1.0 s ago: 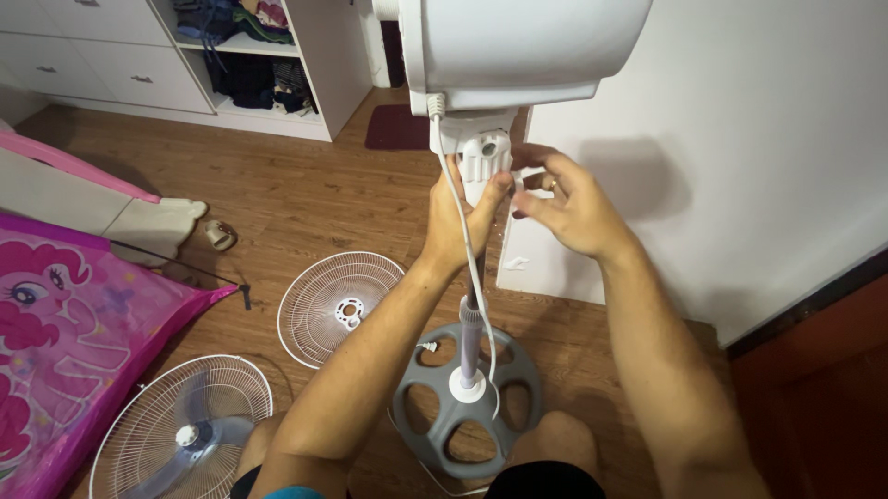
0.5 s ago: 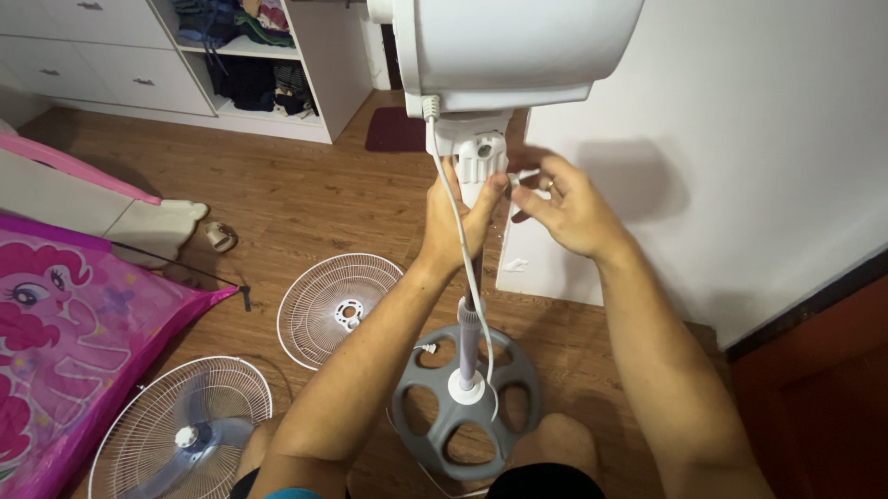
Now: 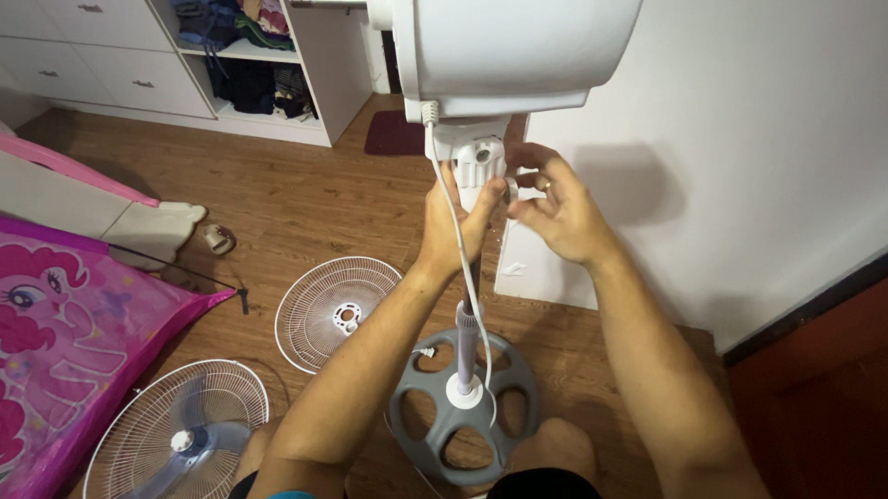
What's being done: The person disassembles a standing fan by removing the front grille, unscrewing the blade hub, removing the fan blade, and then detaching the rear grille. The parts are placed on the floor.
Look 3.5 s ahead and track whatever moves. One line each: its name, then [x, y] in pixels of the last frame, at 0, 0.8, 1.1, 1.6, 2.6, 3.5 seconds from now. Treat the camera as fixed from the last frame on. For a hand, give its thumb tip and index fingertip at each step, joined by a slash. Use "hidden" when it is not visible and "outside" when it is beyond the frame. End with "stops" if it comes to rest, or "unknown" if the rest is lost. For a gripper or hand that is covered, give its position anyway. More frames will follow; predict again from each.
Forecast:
right hand: [512, 201]/[511, 161] [513, 195]/[507, 175] [519, 200]/[514, 165] [519, 200]/[516, 166] [521, 199]/[518, 161] [481, 222]/[474, 197]

